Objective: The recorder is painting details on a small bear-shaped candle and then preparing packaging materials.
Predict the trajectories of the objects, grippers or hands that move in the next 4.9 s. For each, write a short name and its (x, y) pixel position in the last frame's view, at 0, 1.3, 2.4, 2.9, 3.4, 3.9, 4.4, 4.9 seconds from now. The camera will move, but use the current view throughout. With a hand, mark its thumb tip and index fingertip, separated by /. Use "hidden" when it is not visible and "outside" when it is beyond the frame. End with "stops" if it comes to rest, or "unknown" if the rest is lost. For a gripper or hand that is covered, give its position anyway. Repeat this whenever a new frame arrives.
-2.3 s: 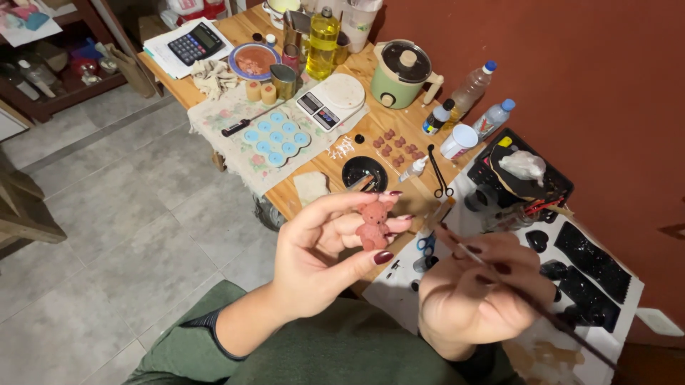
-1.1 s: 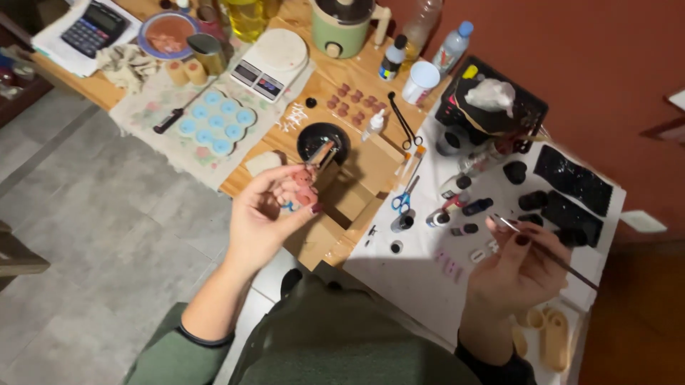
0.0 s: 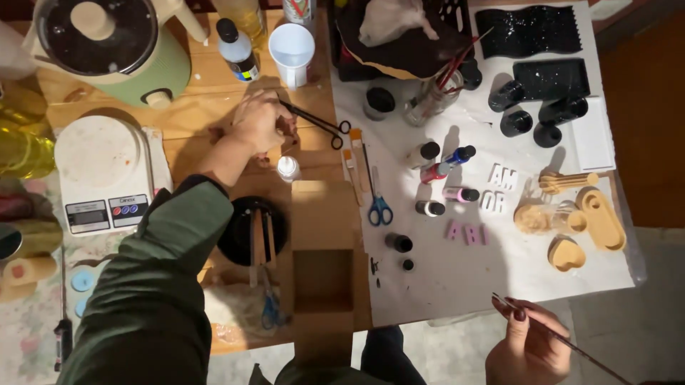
thin dark paintbrush: (563, 341) (664, 312) hidden hidden hidden hidden hidden hidden
small paint bottle cap: (407, 264) (407, 264) (407, 264) (407, 264) (407, 264) (407, 264) (407, 264) (449, 254)
left hand: (284, 137)/(289, 120) outside outside outside outside (393, 378)/(393, 368) (414, 355)/(406, 336) (414, 252)/(390, 235)
right hand: (521, 311)/(523, 314) (567, 289)/(564, 280) (517, 331)/(508, 329) (649, 172)/(644, 162) (467, 44)/(463, 39) (522, 185)/(518, 185) (423, 277)/(421, 254) (446, 262)/(445, 242)

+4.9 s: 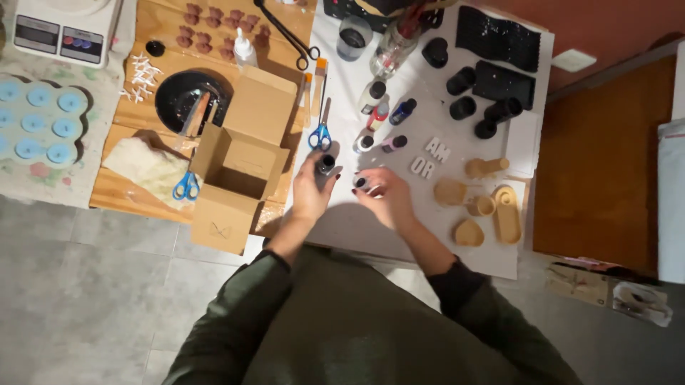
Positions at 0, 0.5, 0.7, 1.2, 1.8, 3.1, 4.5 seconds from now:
black paint bottle: (325, 165) (330, 200) (318, 206) (318, 214) (322, 222) (414, 72) (400, 96)
small paint bottle cap: (361, 184) (357, 191) (343, 197) (344, 206) (352, 217) (425, 63) (410, 86)
left hand: (333, 177)/(316, 153) (338, 207)/(332, 178) (330, 213)/(326, 181) (326, 219)/(323, 189) (329, 232)/(328, 199) (197, 179)/(177, 163) (209, 236)/(195, 214)
right hand: (357, 193)/(362, 176) (369, 193)/(353, 175) (361, 198)/(345, 181) (349, 206)/(353, 190) (350, 225)/(345, 199) (425, 76)/(438, 54) (286, 188)/(272, 161)

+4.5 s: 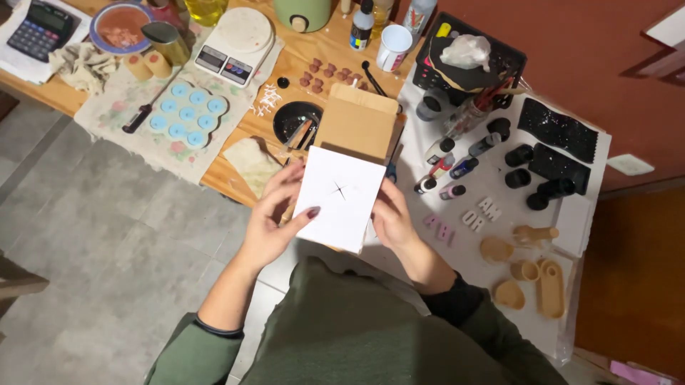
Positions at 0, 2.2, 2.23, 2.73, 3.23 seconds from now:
small cardboard box with white lid: (345, 176) outside outside outside outside
left hand: (313, 215)/(310, 194) outside outside outside outside
right hand: (369, 199)/(364, 176) outside outside outside/(18, 77) outside/(9, 88)

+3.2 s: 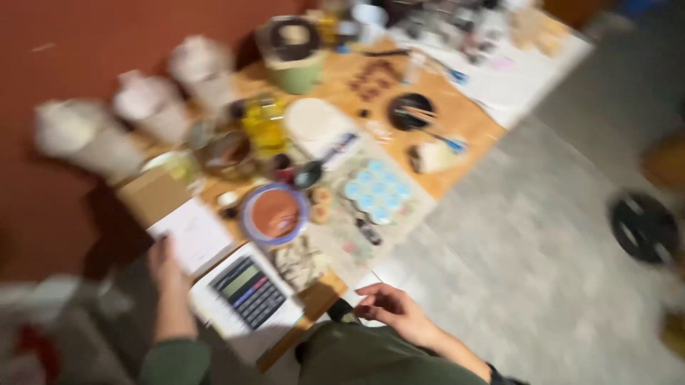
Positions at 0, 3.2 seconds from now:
small cardboard box with white lid: (182, 222) (108, 288)
left hand: (169, 236)/(166, 232) outside
right hand: (367, 313)/(357, 297) (20, 382)/(1, 367)

